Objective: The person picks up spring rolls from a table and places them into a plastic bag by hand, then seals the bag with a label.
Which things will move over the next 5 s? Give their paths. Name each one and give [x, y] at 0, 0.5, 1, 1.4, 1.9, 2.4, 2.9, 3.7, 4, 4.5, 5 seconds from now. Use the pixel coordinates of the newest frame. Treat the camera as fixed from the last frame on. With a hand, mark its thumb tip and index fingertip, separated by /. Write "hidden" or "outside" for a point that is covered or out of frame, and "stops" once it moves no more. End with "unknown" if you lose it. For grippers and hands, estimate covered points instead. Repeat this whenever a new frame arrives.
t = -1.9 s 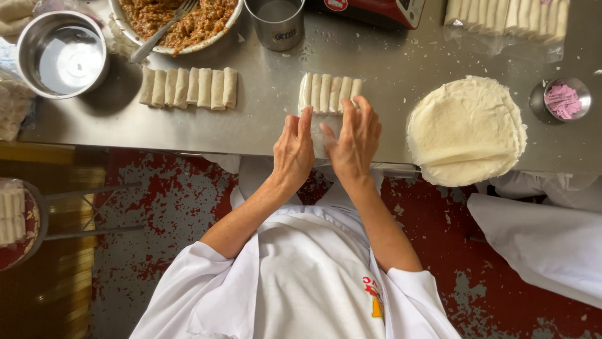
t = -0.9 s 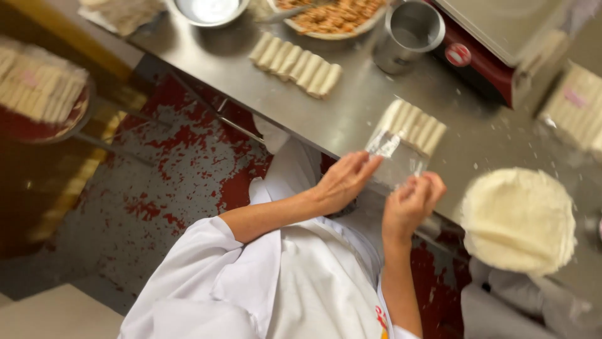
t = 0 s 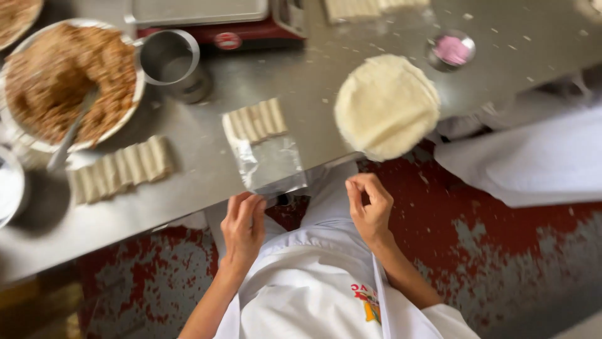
clear plastic bag of spring rolls: [263, 149] [263, 149] [263, 149] [263, 149] [259, 137] [266, 143] [256, 140] [264, 137] [262, 136] [265, 134] [266, 139]
pink paper label: hidden [447, 58] [462, 40] [296, 171] [259, 145] [275, 197] [239, 121] [248, 120] [245, 119] [254, 118] [251, 117]
left hand: [260, 202]/[261, 200] [256, 191]/[261, 187] [254, 179]/[261, 174] [299, 179]/[301, 171] [253, 153]/[253, 157] [263, 180]/[264, 172] [256, 178]/[265, 174] [246, 141]/[234, 117] [254, 143]/[243, 120] [260, 143]/[249, 118] [250, 145]/[226, 124]
right hand: [352, 181]/[350, 187] [461, 63]/[447, 54] [468, 41]/[468, 38] [302, 173]/[299, 175] [272, 181]/[265, 155] [299, 223]/[284, 199] [243, 169]/[246, 117] [258, 163]/[257, 121] [261, 155]/[251, 131] [260, 159]/[253, 121] [296, 181]/[298, 178]

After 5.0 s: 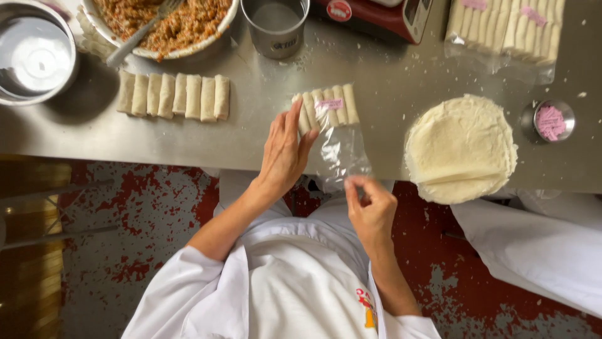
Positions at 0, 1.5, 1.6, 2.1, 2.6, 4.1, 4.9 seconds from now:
pink paper label: [330, 105] [343, 109] [341, 109] [346, 108] [336, 109] stops
spring roll: [222, 97] [222, 97] [222, 97] [222, 97] [222, 97] [328, 139] [338, 138]
spring roll: [208, 99] [208, 99] [208, 99] [208, 99] [208, 99] [262, 118] [323, 138]
left hand: [314, 131]/[300, 101] [320, 148]/[340, 135] [335, 141]/[347, 117] [344, 136]/[337, 99] [310, 190]/[303, 155] [276, 119]/[268, 90] [328, 152]/[321, 133]
right hand: [343, 183]/[347, 181] [341, 171]/[344, 176] [336, 173]/[339, 179] [339, 177]/[341, 189] [339, 182]/[342, 183] [331, 142]/[329, 122] [342, 152]/[338, 119]

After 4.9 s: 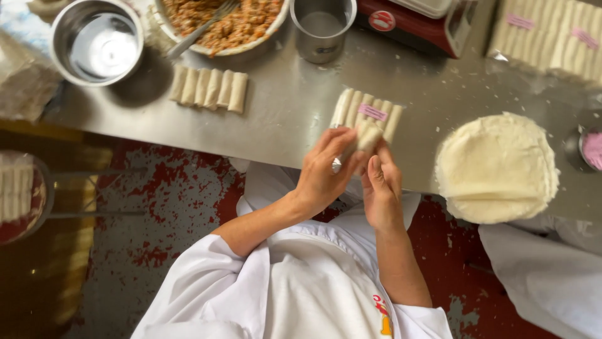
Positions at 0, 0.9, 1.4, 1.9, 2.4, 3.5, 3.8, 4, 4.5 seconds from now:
spring roll: [371, 142] [370, 157] [378, 162] [379, 159] [375, 158] [377, 155] [383, 156] stops
spring roll: [359, 137] [363, 152] [369, 158] [368, 155] [368, 152] [368, 151] [375, 152] [373, 157] [370, 154]
spring roll: [239, 92] [352, 145] [358, 154] [357, 150] [359, 148] [360, 146] [367, 149] [364, 154] [362, 152]
spring roll: [226, 89] [226, 89] [226, 89] [244, 85] [351, 139] [350, 143] [359, 145] [355, 152] [352, 149]
spring roll: [214, 89] [214, 89] [214, 89] [214, 89] [214, 89] [340, 134] [351, 137] [345, 150] [342, 146]
spring roll: [201, 87] [201, 87] [201, 87] [201, 87] [201, 87] [201, 87] [201, 87] [201, 87] [208, 76]
left hand: [361, 152]/[357, 133] [352, 150]/[351, 141] [337, 149]/[354, 146] [240, 95]/[238, 92] [349, 148]/[349, 144] [338, 140]/[337, 130] [343, 154]/[353, 140] [326, 149]/[333, 120] [200, 90]/[204, 89]
right hand: [377, 152]/[375, 122] [357, 144]/[350, 128] [355, 148]/[352, 132] [355, 144]/[347, 129] [350, 141]/[354, 128] [347, 144]/[357, 127] [347, 146]/[363, 129] [342, 149]/[360, 129] [342, 150]/[354, 126]

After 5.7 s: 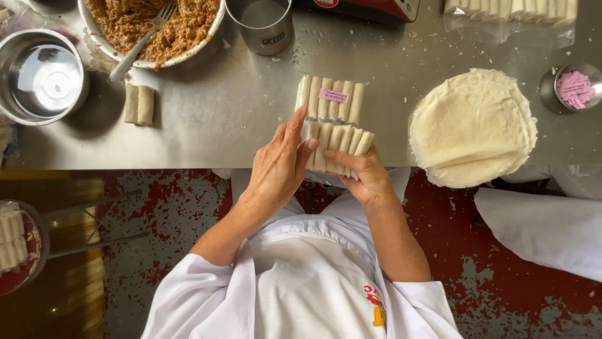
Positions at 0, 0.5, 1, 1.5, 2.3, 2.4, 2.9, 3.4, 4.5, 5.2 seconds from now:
clear plastic bag of spring rolls: [328, 119] [328, 119] [328, 119] [323, 129] [345, 99] [343, 99] [343, 103] [342, 105] [339, 108] [335, 108]
pink paper label: [334, 96] [334, 96] [334, 96] [334, 96] [348, 66] [347, 66] [345, 70] [341, 74] [340, 79] [336, 77]
spring roll: [362, 150] [344, 205] [349, 174] [435, 168] [419, 162] [387, 165] [374, 163] [381, 153] [364, 116] [365, 116]
spring roll: [352, 149] [335, 211] [343, 181] [421, 171] [407, 168] [377, 172] [365, 167] [372, 157] [354, 119] [356, 118]
spring roll: [342, 148] [325, 219] [337, 188] [409, 174] [396, 173] [370, 179] [357, 172] [363, 160] [345, 122] [346, 120]
spring roll: [334, 147] [317, 230] [332, 194] [397, 178] [385, 179] [363, 186] [349, 178] [355, 163] [336, 126] [337, 123]
spring roll: [323, 146] [311, 237] [328, 206] [396, 187] [382, 188] [361, 195] [341, 183] [343, 165] [323, 128] [322, 123]
spring roll: [311, 143] [302, 239] [323, 213] [381, 191] [370, 195] [351, 203] [334, 189] [336, 171] [316, 133] [313, 127]
left hand: [313, 142]/[303, 109] [344, 207]/[341, 193] [334, 171]/[332, 154] [298, 159]/[304, 161] [354, 117]/[362, 94] [328, 128]/[326, 102] [319, 153]/[329, 138] [328, 165]/[336, 153] [334, 175]/[342, 166] [327, 175]/[332, 169]
right hand: [319, 151]/[329, 134] [312, 231]/[317, 203] [308, 216]/[356, 166] [381, 195]/[447, 161] [376, 201]/[432, 159] [353, 210]/[394, 160] [344, 194]/[378, 161] [347, 177]/[386, 157] [346, 136]/[358, 126] [344, 147]/[378, 122]

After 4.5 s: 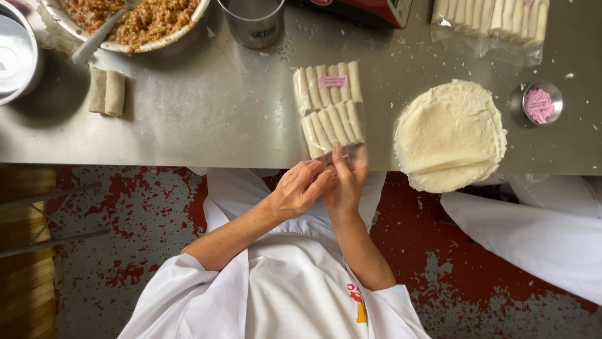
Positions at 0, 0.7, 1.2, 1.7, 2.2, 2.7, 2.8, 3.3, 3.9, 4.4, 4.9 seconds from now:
pink paper label: [332, 82] [328, 79] [329, 83] [337, 89] [337, 90] [339, 91] [339, 91] [338, 90] [339, 92] [338, 95] [333, 93]
spring roll: [355, 121] [355, 121] [345, 129] [342, 131] [341, 133] [342, 137] [343, 135] [341, 138] [340, 133] stops
spring roll: [345, 123] [346, 122] [335, 128] [332, 129] [333, 131] [333, 134] [333, 133] [331, 135] [331, 130] stops
spring roll: [336, 126] [337, 123] [327, 128] [324, 126] [325, 125] [324, 131] [324, 131] [321, 132] [323, 127] stops
spring roll: [326, 129] [328, 126] [317, 128] [317, 121] [319, 119] [316, 128] [316, 127] [312, 129] [315, 123] stops
spring roll: [318, 133] [319, 128] [308, 127] [308, 124] [309, 122] [309, 119] [309, 118] [303, 125] hidden hidden hidden
spring roll: [310, 137] [307, 131] [296, 127] [298, 125] [299, 122] [300, 120] [300, 118] [294, 119] hidden hidden hidden
left hand: [326, 180]/[334, 171] [319, 179]/[324, 174] [289, 158]/[294, 164] [311, 131]/[310, 105] [316, 127]/[308, 101] [301, 143]/[308, 122] [303, 144]/[309, 125] [270, 146]/[292, 131] [305, 132]/[314, 115] [312, 130]/[312, 97] [300, 134]/[298, 100]
right hand: [336, 140]/[348, 131] [334, 151]/[368, 127] [319, 156]/[335, 149] [318, 149]/[317, 155] [318, 149]/[317, 157] [320, 153]/[319, 159] [321, 152]/[318, 158] [324, 155]/[321, 158] [314, 145]/[311, 148] [310, 143]/[309, 142] [308, 153]/[306, 153]

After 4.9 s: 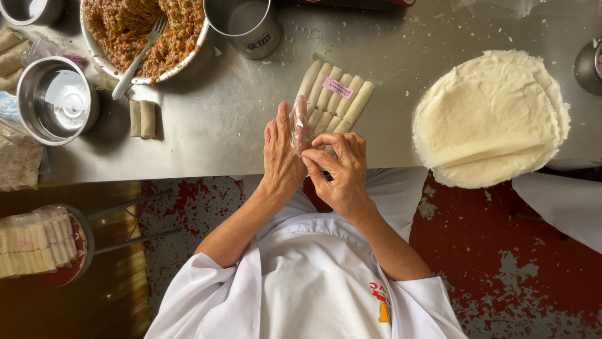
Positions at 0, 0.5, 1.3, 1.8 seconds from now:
spring roll: [313, 120] [309, 133] stops
left hand: [308, 135]/[298, 102] [298, 165]/[299, 159] [309, 154]/[300, 134] [312, 152]/[302, 133]
right hand: [305, 155]/[304, 155] [322, 169]/[320, 172] [339, 165]/[336, 167] [342, 169]/[343, 170]

